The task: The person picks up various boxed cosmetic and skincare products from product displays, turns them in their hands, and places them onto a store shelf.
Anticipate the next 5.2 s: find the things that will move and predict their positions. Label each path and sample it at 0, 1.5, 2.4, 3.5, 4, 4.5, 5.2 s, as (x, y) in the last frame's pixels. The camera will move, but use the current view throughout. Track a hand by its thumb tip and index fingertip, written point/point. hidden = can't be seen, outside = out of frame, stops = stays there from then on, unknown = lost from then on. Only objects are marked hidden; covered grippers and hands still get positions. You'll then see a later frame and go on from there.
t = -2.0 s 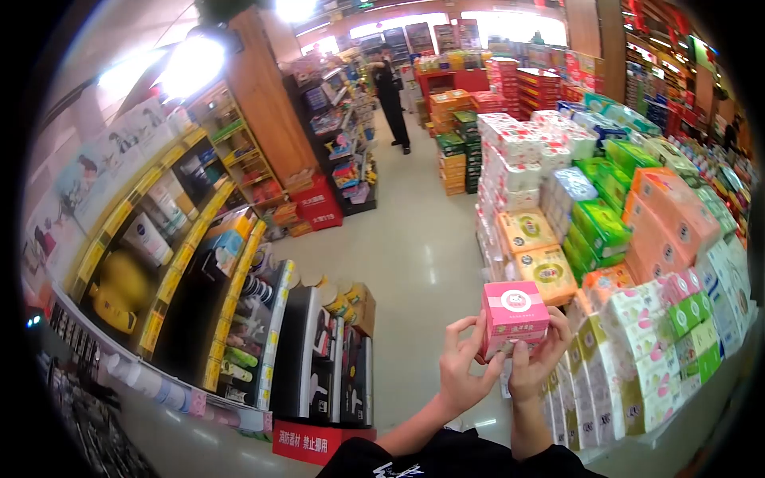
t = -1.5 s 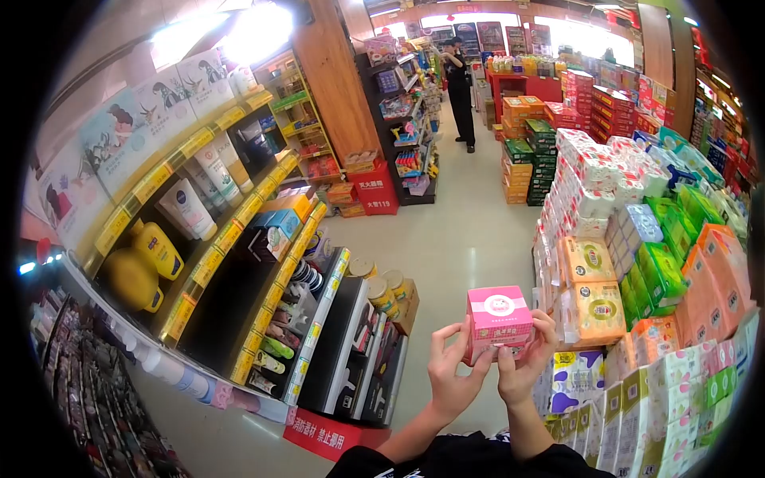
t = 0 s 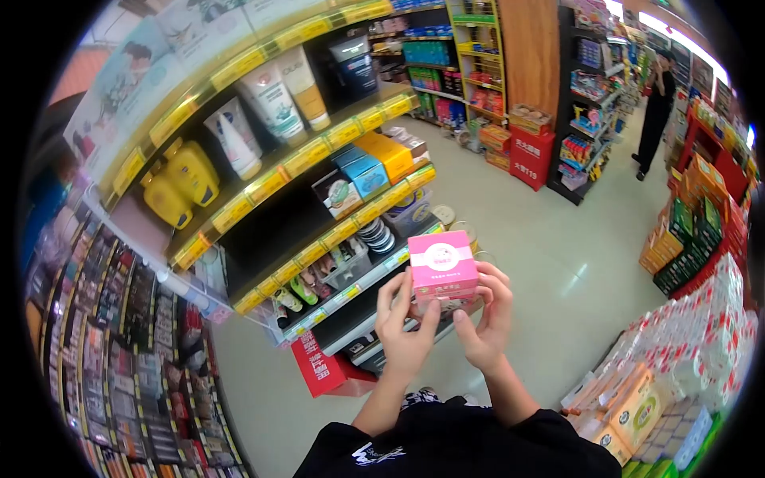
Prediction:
pink cream box: (442, 270) (240, 254) (235, 264) stops
left hand: (429, 301)/(414, 273) (251, 280)/(234, 270) (245, 299)/(229, 274) (240, 314)/(229, 286) stops
right hand: (455, 310)/(479, 273) (267, 290)/(258, 256) (271, 285)/(253, 268) (269, 287)/(256, 266) stops

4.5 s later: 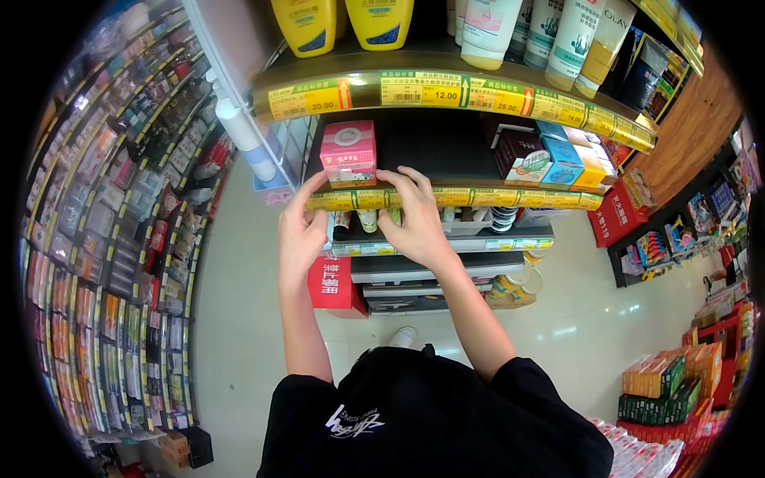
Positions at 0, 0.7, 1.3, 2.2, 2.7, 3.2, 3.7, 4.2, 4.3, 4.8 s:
pink cream box: (349, 153) (346, 154) (347, 154) (365, 149) (385, 148) (417, 150) (442, 152) (456, 150) stops
left hand: (318, 214)/(324, 173) (317, 220)/(324, 178) (320, 213)/(315, 169) (349, 173)/(340, 160) (368, 172)/(356, 157) (403, 172)/(390, 156) (429, 173)/(414, 157) (442, 174)/(429, 159) stops
right hand: (385, 212)/(383, 176) (382, 216)/(378, 177) (411, 212)/(407, 183) (525, 218)/(522, 207) (536, 222)/(533, 214) (544, 225)/(540, 217) (546, 230)/(543, 223) (527, 229)/(523, 220) (525, 229)/(521, 219) (506, 227)/(509, 204)

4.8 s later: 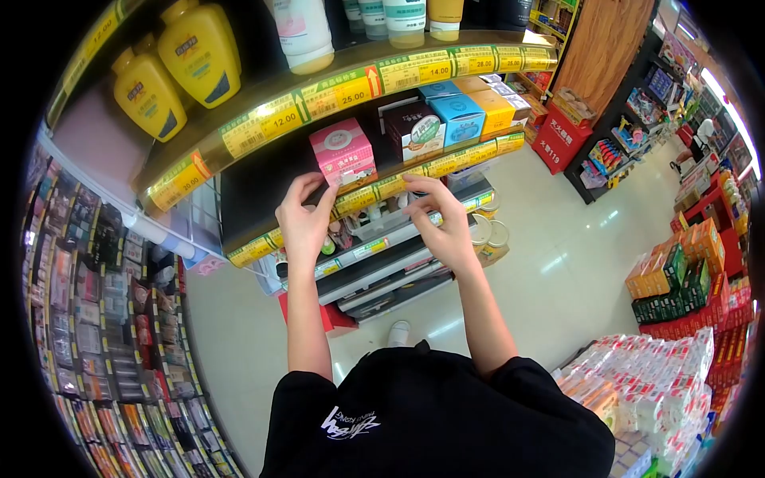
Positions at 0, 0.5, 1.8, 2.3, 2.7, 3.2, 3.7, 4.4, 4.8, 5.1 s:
left hand: (334, 185)/(321, 178) (332, 186)/(318, 177) (329, 217)/(316, 190) (420, 325)/(429, 315) (476, 457)/(488, 448) outside outside outside outside outside
right hand: (415, 211)/(408, 187) (385, 222)/(380, 190) (365, 254)/(360, 241) (446, 372)/(447, 363) (483, 469)/(485, 463) outside outside unknown

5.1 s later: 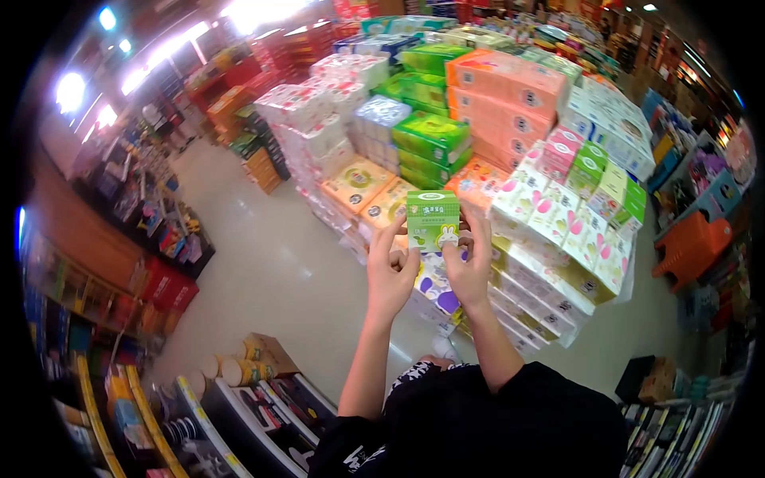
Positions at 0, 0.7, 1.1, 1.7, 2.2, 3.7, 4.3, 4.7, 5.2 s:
green cream box with rabbit picture: (433, 221) (263, 263) (170, 301) (132, 360) (127, 390) (161, 446) (172, 461) (177, 470) outside
left hand: (414, 252)/(403, 215) (266, 296)/(240, 267) (182, 329)/(159, 309) (151, 381)/(126, 371) (146, 403)/(126, 406) (180, 449)/(164, 461) (190, 463)/(176, 476) (193, 470)/outside outside
right hand: (448, 245)/(459, 203) (298, 283)/(280, 235) (199, 311)/(174, 273) (153, 363)/(128, 335) (140, 386)/(118, 370) (165, 434)/(148, 432) (176, 447)/(158, 448) (178, 455)/(160, 456) outside

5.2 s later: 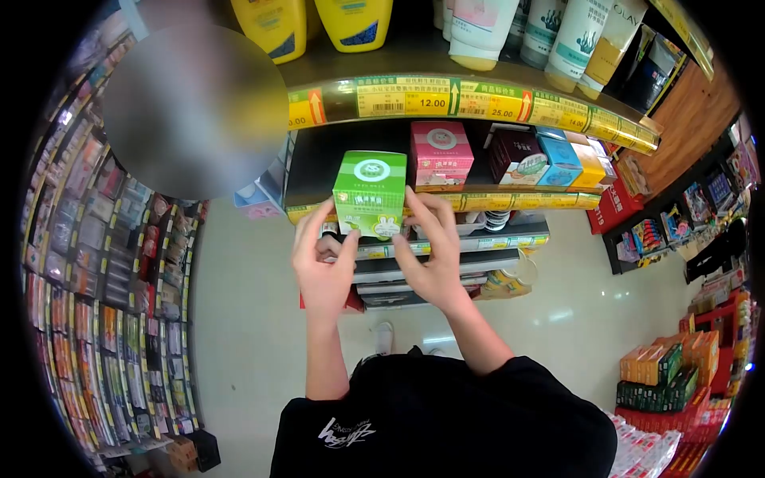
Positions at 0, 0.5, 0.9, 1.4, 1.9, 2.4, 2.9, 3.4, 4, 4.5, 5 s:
green cream box with rabbit picture: (371, 194) (363, 156) (377, 157) (397, 162) (389, 157) (389, 157) (389, 157) hidden hidden hidden hidden
left hand: (354, 235)/(334, 200) (346, 188)/(327, 157) (357, 181)/(343, 157) (371, 180)/(361, 150) (368, 183)/(357, 155) (446, 295)/(451, 275) outside outside outside outside outside
right hand: (400, 239)/(406, 192) (384, 222)/(394, 164) (383, 220)/(391, 174) (442, 199)/(478, 168) (463, 234)/(508, 197) (520, 379)/(539, 363) outside outside outside outside outside

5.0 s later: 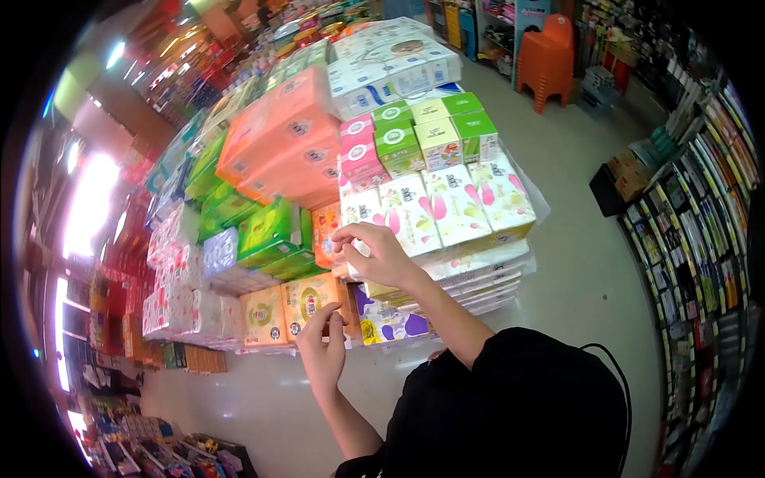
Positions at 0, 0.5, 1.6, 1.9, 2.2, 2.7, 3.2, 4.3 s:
green and white aloe vera box: (477, 136) (477, 136) (481, 142) (484, 156) (472, 162) (357, 230) (271, 350) outside
left hand: (337, 316)/(340, 306) (372, 249)/(377, 242) (472, 195)/(459, 154) (468, 193)/(461, 153) (453, 201)/(444, 157) (350, 269)/(328, 237) (279, 380)/(254, 363) outside
right hand: (346, 249)/(338, 240) (400, 189)/(392, 179) (503, 152)/(504, 136) (516, 150)/(506, 144) (510, 150)/(497, 145) (387, 203)/(377, 199) (299, 337)/(272, 324) outside

